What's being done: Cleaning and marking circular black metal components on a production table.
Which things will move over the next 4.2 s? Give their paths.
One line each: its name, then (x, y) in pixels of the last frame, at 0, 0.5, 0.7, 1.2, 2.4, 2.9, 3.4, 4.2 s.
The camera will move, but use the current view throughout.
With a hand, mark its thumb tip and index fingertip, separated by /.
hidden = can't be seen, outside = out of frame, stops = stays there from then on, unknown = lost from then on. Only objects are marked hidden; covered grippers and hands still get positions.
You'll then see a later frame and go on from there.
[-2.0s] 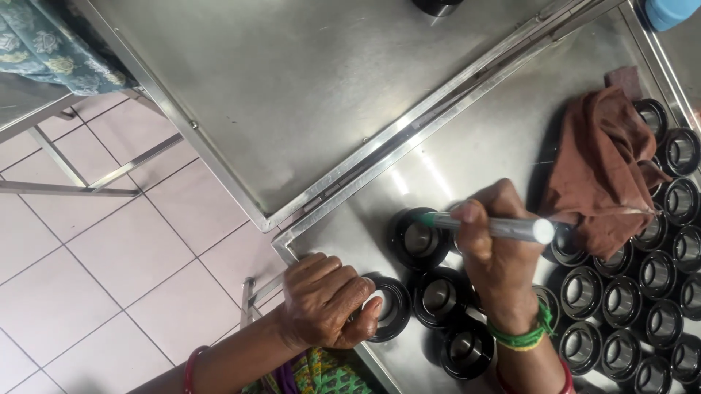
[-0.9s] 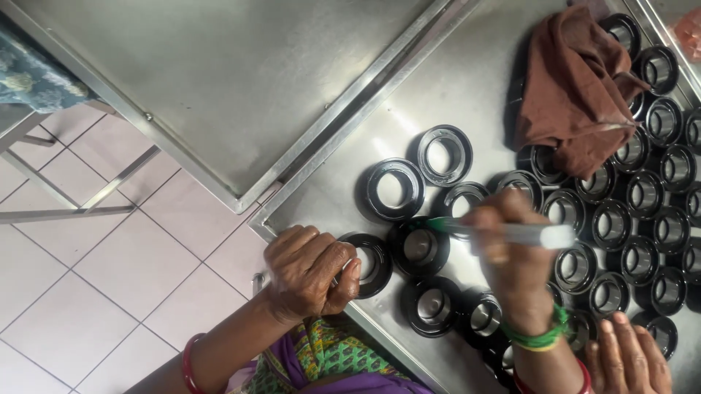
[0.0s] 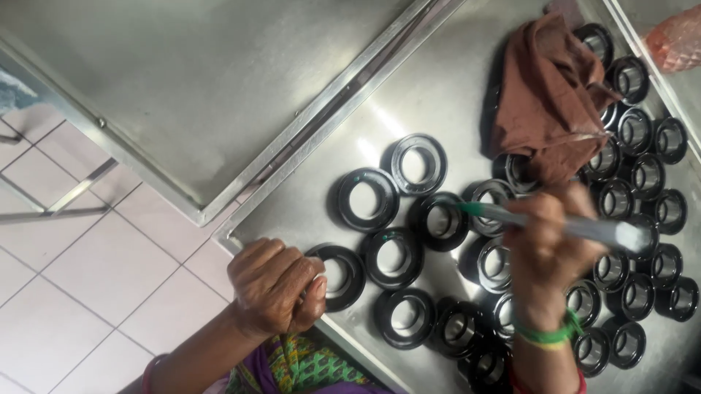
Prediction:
green paint marker: (551, 222) (459, 309) (474, 307) (449, 270) (529, 317) (585, 261) (588, 243) (670, 252)
green marker cap: hidden hidden hidden (290, 262) (287, 237) (294, 234) (296, 233) hidden
black metal ring: (334, 277) (334, 277) (334, 277) (334, 277) (334, 277) (334, 277) (334, 277) (323, 258)
left hand: (319, 270)/(314, 270) (317, 249)/(309, 252) (321, 246)/(311, 250) (278, 249)/(299, 260) (325, 211)/(316, 225) (326, 216)/(314, 221) (322, 210)/(314, 217) (326, 254)/(307, 207)
right hand: (537, 202)/(512, 214) (447, 285)/(444, 290) (452, 279)/(453, 293) (429, 246)/(425, 250) (522, 295)/(505, 299) (593, 243)/(562, 256) (604, 225)/(569, 238) (697, 262)/(661, 243)

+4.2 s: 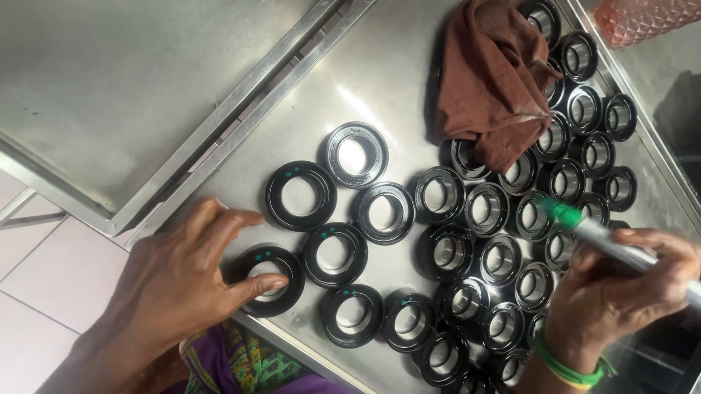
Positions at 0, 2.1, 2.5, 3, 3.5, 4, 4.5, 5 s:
green paint marker: (619, 250) outside (482, 43) (555, 322) outside (561, 339) (540, 317) (497, 369)
green marker cap: hidden hidden hidden (230, 256) (363, 250) (429, 331) (439, 308) (449, 285)
black metal ring: (300, 196) (236, 47) hidden hidden hidden hidden hidden hidden
black metal ring: (267, 280) (294, 107) (222, 20) hidden hidden hidden hidden hidden
black metal ring: (409, 322) (409, 322) (409, 322) (409, 322) (406, 272) (404, 140) (404, 140) hidden
black metal ring: (464, 302) (464, 302) (464, 302) (464, 302) (464, 302) (464, 302) (464, 302) (475, 312)
left hand: (274, 275)/(253, 225) (332, 156)/(319, 140) (362, 218)/(384, 207) (317, 224)/(332, 215) (380, 298)/(375, 262) (459, 355)/(453, 339) (458, 359)/(432, 347) (448, 316)/(471, 300)
right hand: (644, 259)/(610, 241) outside (448, 40)/(451, 35) (515, 309)/(544, 319) outside/(577, 385) (541, 315)/(535, 319) (533, 296)/(537, 301) (480, 346)/(483, 352)

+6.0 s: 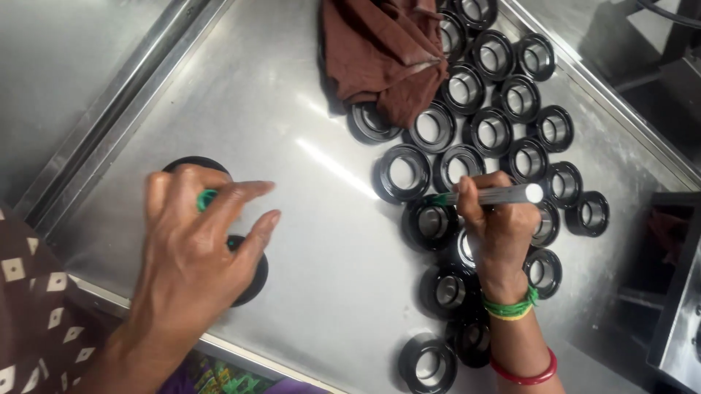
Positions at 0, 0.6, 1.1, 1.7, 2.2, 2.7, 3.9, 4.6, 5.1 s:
green paint marker: (485, 196) (486, 192) (553, 155) (502, 126) (503, 124) (588, 206) (509, 282) (556, 289) (584, 333)
green marker cap: (207, 199) hidden hidden (277, 209) hidden hidden (330, 238) (435, 251) (450, 262)
black metal ring: (402, 173) (402, 173) (401, 166) (306, 196) (299, 205) stops
black metal ring: (430, 222) (430, 222) (433, 218) (292, 281) stops
black metal ring: (430, 127) (430, 127) (430, 127) (430, 127) (430, 127) (423, 138) (335, 205) (355, 217) (355, 217)
black metal ring: (459, 170) (459, 170) (459, 170) (459, 170) (459, 170) (454, 185) (326, 281) (339, 275) (339, 275)
left hand: (278, 226)/(265, 190) (310, 216)/(298, 200) (407, 219)/(395, 194) (318, 207)/(292, 195) (331, 178)/(313, 166) (436, 181)/(420, 159) (361, 236)/(349, 215) (431, 290)/(437, 260) (427, 280)/(461, 259)
right hand: (467, 175)/(479, 187) (455, 169)/(464, 187) (538, 133)/(524, 152) (485, 109)/(488, 131) (474, 106)/(478, 127) (575, 182)/(552, 197) (480, 261)/(485, 263) (541, 262)/(532, 272) (567, 305)/(550, 311)

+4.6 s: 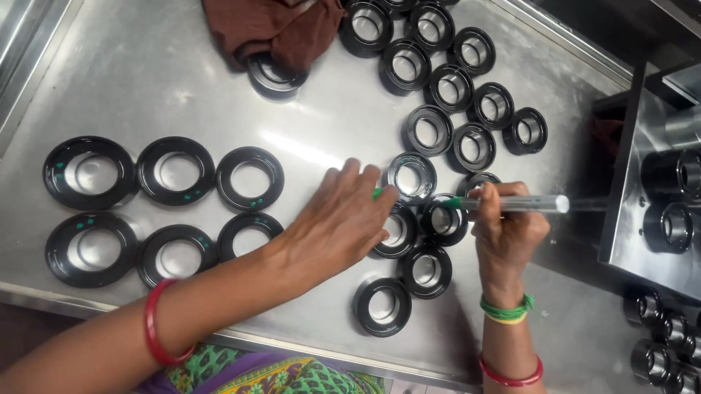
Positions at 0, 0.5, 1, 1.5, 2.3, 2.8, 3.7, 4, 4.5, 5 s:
green paint marker: (504, 204) (535, 239) (481, 253) (456, 288) (541, 308) (543, 317) (483, 243) (401, 230) (476, 175) (531, 147)
green marker cap: (378, 193) (403, 201) (405, 200) (385, 213) (388, 303) (366, 283) (328, 202) (259, 187) (363, 138) (452, 96)
black metal ring: (410, 178) (410, 178) (410, 178) (410, 178) (410, 178) (410, 178) (361, 196) (306, 185) (297, 172) (297, 172)
black metal ring: (391, 230) (386, 239) (386, 239) (386, 239) (386, 239) (386, 239) (335, 256) (289, 249) hidden hidden
black metal ring: (382, 306) (382, 306) (382, 306) (382, 306) (397, 280) (404, 289) (280, 303) (253, 313) hidden hidden
black metal ring: (444, 220) (444, 220) (444, 220) (444, 220) (444, 220) (444, 220) (464, 211) (387, 196) (325, 251) (325, 251)
black metal ring: (426, 270) (426, 270) (426, 270) (426, 270) (426, 270) (426, 270) (450, 266) (393, 280) (277, 308) (277, 308)
black metal ring: hidden hidden hidden hidden hidden hidden (458, 130) (458, 130) (458, 130) (461, 150)
black metal ring: hidden hidden hidden hidden hidden hidden (431, 61) (431, 61) (431, 61) (426, 80)
black metal ring: hidden hidden hidden hidden hidden hidden (479, 83) (479, 83) (479, 83) (481, 100)
black metal ring: hidden hidden hidden hidden hidden hidden (497, 142) (497, 142) (497, 154) (497, 162)
black metal ring: hidden hidden hidden hidden hidden hidden (526, 101) (526, 101) (526, 101) (528, 117)
black metal ring: hidden hidden hidden hidden hidden hidden (566, 127) (566, 127) (566, 127) (585, 144)
left hand: (380, 232)/(381, 202) (384, 224)/(413, 196) (394, 211)/(432, 207) (370, 225)/(414, 220) (378, 317)/(391, 309) (399, 332)/(392, 300) (327, 251)/(354, 200) (283, 244)/(298, 195) (292, 165)/(292, 144) (478, 151)/(469, 108)
right hand: (485, 180)/(481, 192) (515, 216)/(502, 226) (461, 233)/(466, 240) (428, 267)/(432, 272) (552, 296)/(524, 301) (555, 312)/(526, 312) (449, 255)/(466, 236) (358, 252)/(386, 223) (436, 180)/(470, 167) (496, 159)/(517, 141)

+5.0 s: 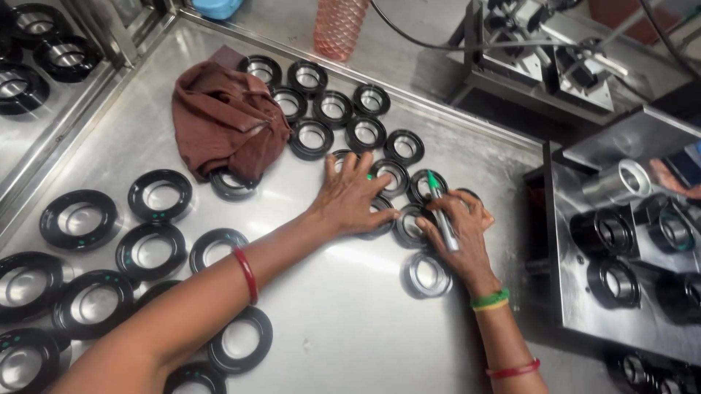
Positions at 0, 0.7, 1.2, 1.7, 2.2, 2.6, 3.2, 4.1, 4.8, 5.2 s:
green paint marker: (441, 211) (485, 296) (408, 242) (430, 252) (352, 288) (422, 296) (399, 326) (437, 267) (443, 331) (495, 298)
green marker cap: (371, 176) (334, 321) hidden hidden hidden hidden hidden hidden hidden hidden
black metal ring: (375, 217) (322, 292) (303, 301) stops
black metal ring: (343, 166) (348, 267) stops
black metal ring: (388, 177) (391, 277) stops
black metal ring: (414, 225) (365, 335) (344, 339) stops
black metal ring: (427, 187) (398, 340) stops
black metal ring: (467, 204) (438, 302) (434, 303) (430, 303) stops
left hand: (398, 218)/(387, 185) (363, 345)/(364, 302) outside outside outside outside outside outside outside outside
right hand: (416, 223)/(430, 207) (468, 292)/(468, 273) (390, 223)/(395, 232) (408, 234)/(406, 253) (335, 272)/(343, 282) (400, 280)/(401, 294) (403, 309)/(403, 319) (428, 248)/(433, 264) (423, 310)/(424, 319) (489, 277)/(484, 290)

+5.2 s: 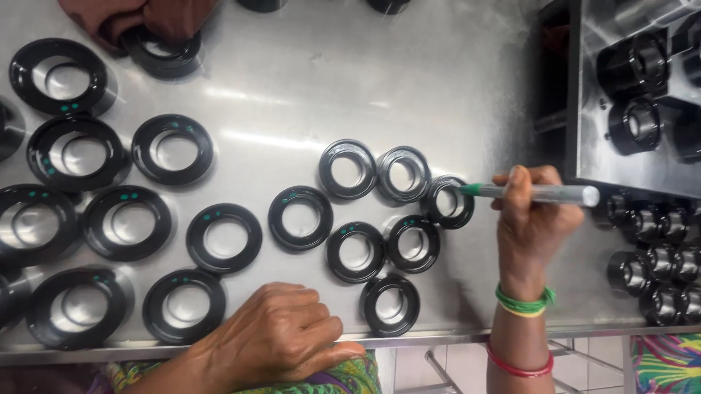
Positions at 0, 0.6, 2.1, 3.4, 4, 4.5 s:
green paint marker: (528, 193) (530, 204) (413, 192) outside outside outside
brown cloth: (140, 20) (140, 20) (140, 20) outside hidden outside
black metal ring: (300, 218) (300, 218) (230, 226) hidden hidden hidden
black metal ring: (356, 252) (356, 252) (305, 228) hidden hidden hidden
black metal ring: (389, 305) (389, 305) (297, 300) hidden hidden hidden
black metal ring: (413, 243) (413, 243) (402, 266) hidden hidden hidden
black metal ring: (450, 201) (450, 201) (379, 169) hidden hidden hidden
left hand: (356, 357)/(310, 346) (339, 341)/(293, 338) (289, 289)/(308, 244) outside unknown
right hand: (523, 168)/(513, 183) (512, 176)/(498, 194) (379, 212)/(394, 184) outside (108, 24)/outside (127, 22)/outside

